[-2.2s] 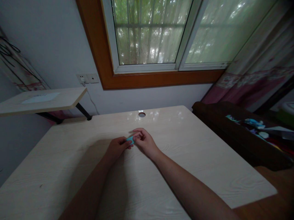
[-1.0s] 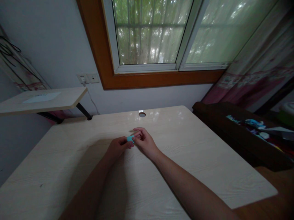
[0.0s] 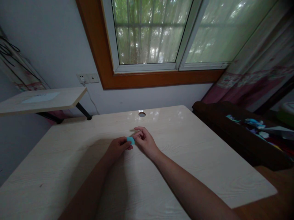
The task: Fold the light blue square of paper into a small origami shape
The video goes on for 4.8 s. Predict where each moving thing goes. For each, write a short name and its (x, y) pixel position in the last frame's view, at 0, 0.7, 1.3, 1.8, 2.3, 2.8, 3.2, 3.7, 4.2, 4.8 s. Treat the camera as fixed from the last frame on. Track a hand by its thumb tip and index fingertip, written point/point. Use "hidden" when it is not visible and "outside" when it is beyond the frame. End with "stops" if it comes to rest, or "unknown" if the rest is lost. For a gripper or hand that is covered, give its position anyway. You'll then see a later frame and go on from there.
left hand: (131, 142)/(132, 146) (130, 140)/(128, 142) (129, 138)/(128, 143) (129, 138)/(129, 143) (130, 138)/(130, 143) (128, 138)/(129, 143) (129, 140)/(130, 142) (129, 140)/(129, 143) (126, 137)/(129, 142) (129, 138)/(128, 142)
right hand: (134, 137)/(135, 129) (132, 140)/(133, 133) (132, 139)/(133, 134) (132, 140)/(132, 133) (133, 138)/(132, 135) (132, 139)/(133, 137) (131, 139)/(132, 138) (131, 141)/(131, 139) (132, 140)/(132, 138) (132, 140)/(134, 135)

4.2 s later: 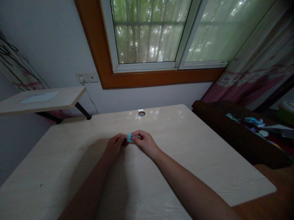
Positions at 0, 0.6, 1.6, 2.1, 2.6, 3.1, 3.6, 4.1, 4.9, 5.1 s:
left hand: (126, 136)/(128, 142) (128, 137)/(128, 141) (130, 138)/(128, 143) (128, 137)/(128, 141) (128, 136)/(127, 141) (131, 140)/(131, 142) (130, 139)/(130, 141) (128, 138)/(130, 142) (131, 140)/(131, 142) (132, 141)/(131, 143)

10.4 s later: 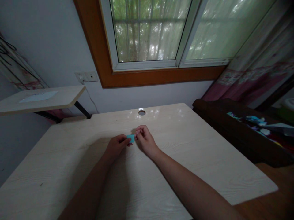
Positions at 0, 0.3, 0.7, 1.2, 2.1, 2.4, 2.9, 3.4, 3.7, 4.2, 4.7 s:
left hand: (131, 139)/(131, 143) (130, 138)/(130, 142) (130, 138)/(131, 142) (130, 137)/(131, 142) (131, 139)/(131, 142) (129, 137)/(130, 141) (129, 137)/(130, 140) (130, 137)/(129, 133) (130, 138)/(127, 130) (130, 139)/(126, 134) (129, 137)/(126, 133)
right hand: (137, 132)/(137, 131) (137, 132)/(137, 129) (135, 135)/(136, 129) (134, 135)/(137, 128) (134, 135)/(135, 130) (133, 136)/(133, 136) (132, 136)/(133, 136) (133, 135)/(133, 135) (132, 136)/(132, 134) (132, 136)/(132, 137) (133, 136)/(134, 133)

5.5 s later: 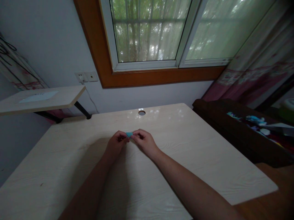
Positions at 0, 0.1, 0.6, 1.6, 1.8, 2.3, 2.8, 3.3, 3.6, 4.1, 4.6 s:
left hand: (129, 138)/(126, 138) (130, 138)/(126, 136) (130, 138)/(128, 140) (131, 140)/(130, 143) (130, 139)/(130, 141) (129, 137)/(128, 141) (129, 137)/(128, 140) (130, 137)/(130, 139) (128, 135)/(127, 131) (129, 136)/(128, 136) (128, 136)/(127, 135)

